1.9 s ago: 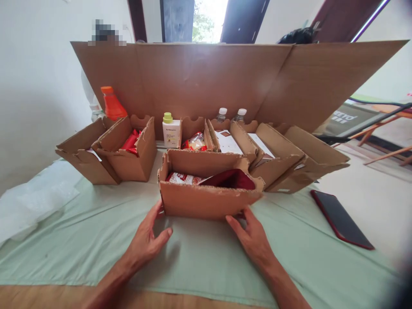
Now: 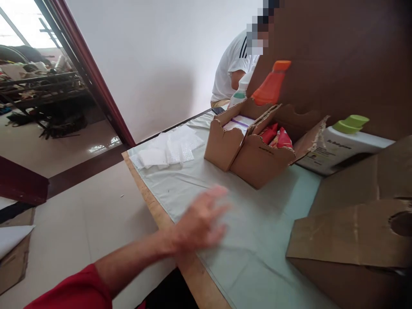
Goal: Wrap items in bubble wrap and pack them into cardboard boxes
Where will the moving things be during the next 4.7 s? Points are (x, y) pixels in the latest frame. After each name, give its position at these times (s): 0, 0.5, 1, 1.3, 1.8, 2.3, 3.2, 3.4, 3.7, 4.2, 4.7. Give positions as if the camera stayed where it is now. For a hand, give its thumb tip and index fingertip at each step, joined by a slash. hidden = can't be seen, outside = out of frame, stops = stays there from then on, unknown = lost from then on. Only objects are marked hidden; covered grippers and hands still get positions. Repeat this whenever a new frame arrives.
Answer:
small bubble wrap pouch: hidden (174, 159) (270, 290) outside (240, 249) (238, 248) (243, 253) (241, 249) (238, 246) (240, 259) (238, 260)
left hand: (222, 224)/(233, 206) (177, 154)/(181, 157) (258, 250)/(251, 239) (265, 269)/(253, 252) (240, 221)/(240, 194) (202, 246)/(207, 237) (209, 266)/(222, 271) (216, 258)/(222, 247) (213, 248)/(222, 232) (214, 267)/(228, 259) (218, 266)/(226, 254)

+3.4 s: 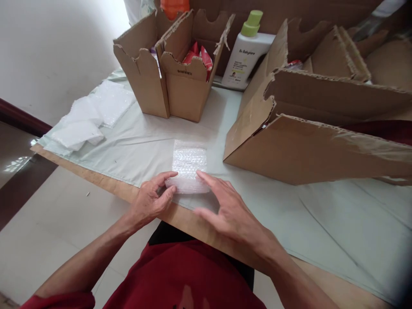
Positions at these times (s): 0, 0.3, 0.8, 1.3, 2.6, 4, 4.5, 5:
cardboard box with maroon and white pouch: (315, 133) (315, 133) (315, 133) (315, 133) (315, 133) hidden (310, 175) (322, 139)
small bubble wrap pouch: (190, 168) (189, 168) (192, 175) (191, 177) (242, 228) hidden (304, 151) (241, 69)
left hand: (173, 185)/(177, 176) (172, 181)/(174, 165) (173, 192)/(180, 180) (176, 189)/(180, 178) (223, 223)/(236, 197) unknown
right hand: (201, 203)/(197, 172) (205, 184)/(203, 166) (199, 190)/(189, 189) (200, 194)/(192, 188) (250, 242)/(240, 218) unknown

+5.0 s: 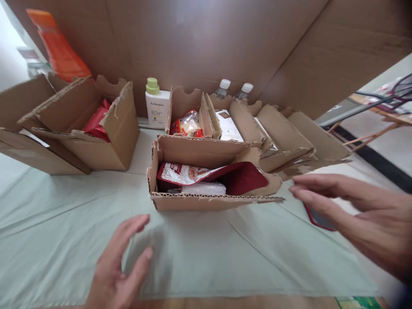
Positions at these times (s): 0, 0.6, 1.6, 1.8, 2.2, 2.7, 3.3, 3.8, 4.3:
cardboard box with maroon and white pouch: (209, 176) (199, 248) (162, 204) (169, 197) (147, 191) (141, 145) (140, 138) (136, 126) (136, 126)
left hand: (148, 247)/(149, 219) (143, 271)/(138, 237) (161, 274)/(137, 228) (151, 259)/(134, 217) (132, 240)/(122, 207) (130, 184)/(127, 168) (137, 183)/(124, 161) (142, 185)/(129, 157) unknown
right hand: (298, 195)/(291, 185) (227, 275)/(226, 231) (181, 242)/(187, 215) (180, 246)/(190, 219) (164, 247)/(174, 216) (167, 210)/(171, 181) (190, 147)/(185, 146) (168, 159)/(166, 138) (91, 147)/(84, 122)

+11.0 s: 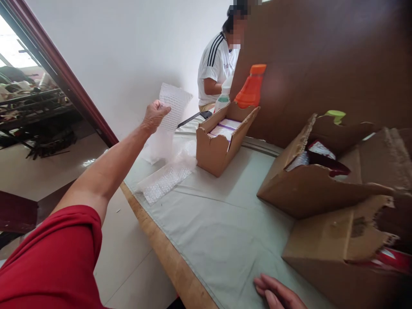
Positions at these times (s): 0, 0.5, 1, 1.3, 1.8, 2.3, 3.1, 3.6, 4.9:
cardboard box with red snack packets: (354, 253) (354, 253) (354, 253) (354, 253) (354, 253) outside outside stops
long bubble wrap strip: (167, 120) (142, 61) outside outside outside outside outside outside (262, 278)
left hand: (171, 109)/(165, 108) (145, 46)/(126, 48) unknown

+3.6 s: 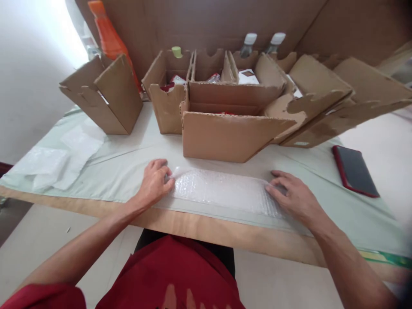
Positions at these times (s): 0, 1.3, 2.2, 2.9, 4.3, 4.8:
long bubble wrap strip: (222, 191) (168, 171) (163, 175) (164, 176) (174, 196) (224, 186)
left hand: (172, 180)/(171, 177) (155, 194)/(155, 175) (154, 199)/(159, 188) (154, 193)/(156, 183) (166, 197)/(165, 190) (190, 192)/(185, 165)
right hand: (265, 184)/(268, 187) (190, 207)/(189, 192) (181, 200)/(175, 192) (178, 195)/(175, 184) (187, 208)/(194, 180) (244, 194)/(244, 171)

